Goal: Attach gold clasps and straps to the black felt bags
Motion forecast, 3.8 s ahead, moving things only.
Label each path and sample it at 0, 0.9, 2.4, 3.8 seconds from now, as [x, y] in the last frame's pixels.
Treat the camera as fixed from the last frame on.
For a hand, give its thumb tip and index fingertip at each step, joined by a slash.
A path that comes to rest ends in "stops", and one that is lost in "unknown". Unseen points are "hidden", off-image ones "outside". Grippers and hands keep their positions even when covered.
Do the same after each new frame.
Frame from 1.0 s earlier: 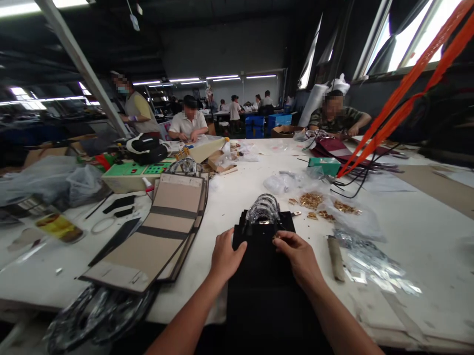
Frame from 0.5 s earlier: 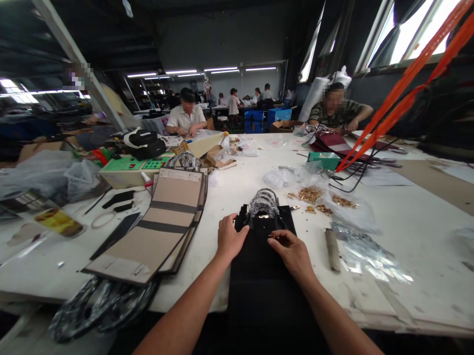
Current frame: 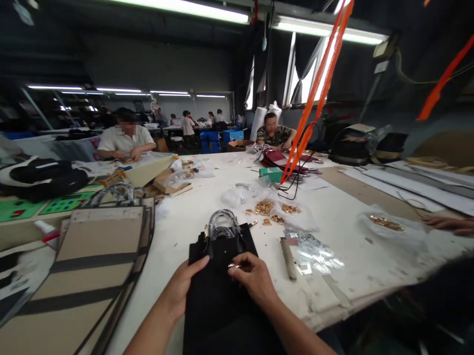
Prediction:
black felt bag panel with handles and tan backing: [224, 301] [205, 322] [207, 327] [206, 328]
small gold clasp: [233, 265] [230, 255] [226, 259] hidden
left hand: [211, 260]/[216, 256] [204, 267]/[217, 269] [205, 268]/[217, 268] [204, 267]/[211, 263]
right hand: [228, 269]/[233, 265] [232, 257]/[230, 254] [227, 265]/[225, 262] [238, 267]/[233, 263]

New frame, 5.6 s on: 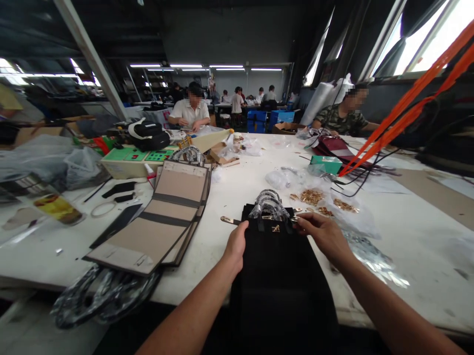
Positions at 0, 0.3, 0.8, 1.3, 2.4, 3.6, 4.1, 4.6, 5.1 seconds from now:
black felt bag panel with handles and tan backing: [277, 276] [274, 283] [271, 286] [269, 286] [277, 252] [276, 268] [281, 286] [271, 251] [275, 257]
small gold clasp: [295, 223] [261, 240] [260, 232] [258, 232] [253, 234] [259, 243] hidden hidden hidden
left hand: [248, 222]/[256, 229] [246, 225]/[251, 236] [246, 227]/[249, 243] [246, 229]/[253, 238] [244, 228]/[248, 240] [249, 235]/[249, 234] [297, 228]/[305, 219] [303, 235]/[301, 231] [341, 237]/[328, 226]
right hand: [297, 220]/[294, 220] [263, 242]/[264, 245] [257, 234]/[262, 243] [255, 235]/[261, 244] [304, 237]/[299, 237] unknown

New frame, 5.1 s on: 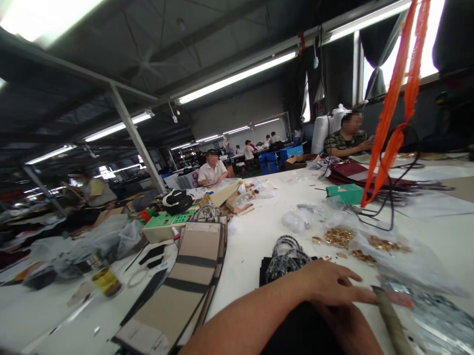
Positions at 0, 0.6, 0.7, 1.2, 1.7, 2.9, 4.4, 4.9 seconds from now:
black felt bag panel with handles and tan backing: [300, 333] outside outside outside outside outside outside [185, 288]
small gold clasp: hidden hidden hidden [280, 295] hidden [279, 291] [138, 217] hidden
small gold clasp: hidden [345, 288] [346, 287] [352, 293] [357, 298] [342, 296] [175, 240] hidden
left hand: [374, 300]/[361, 283] [330, 285]/[327, 278] [329, 284]/[324, 274] [336, 281]/[325, 272] [345, 285]/[329, 267] [269, 271]/[265, 262] [103, 265]/[104, 271] [221, 286]/[212, 265]

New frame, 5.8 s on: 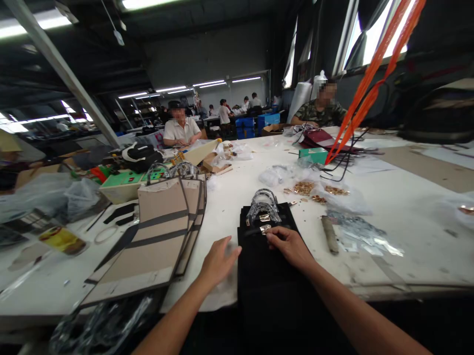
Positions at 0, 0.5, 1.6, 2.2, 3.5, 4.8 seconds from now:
small gold clasp: hidden hidden hidden [307, 215] [275, 245] [274, 210]
left hand: [238, 247]/[231, 237] [246, 245]/[240, 237] [246, 244]/[240, 237] [246, 245]/[239, 237] [262, 233]/[245, 216] [251, 218]/[264, 225]
right hand: [268, 235]/[266, 237] [308, 207]/[304, 203] [302, 208]/[300, 208] [307, 219]/[303, 213] [276, 246]/[271, 238] [274, 216]/[269, 209]

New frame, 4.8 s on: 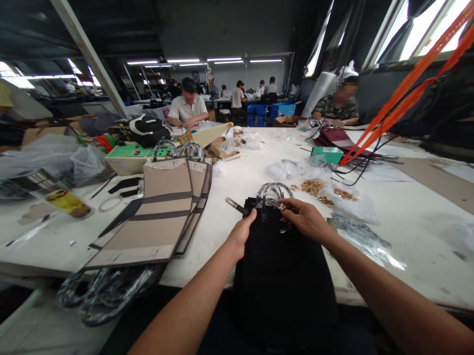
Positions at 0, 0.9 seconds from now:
small gold clasp: [281, 205] [284, 221]
right hand: [281, 211]/[276, 203] [287, 223]/[282, 222]

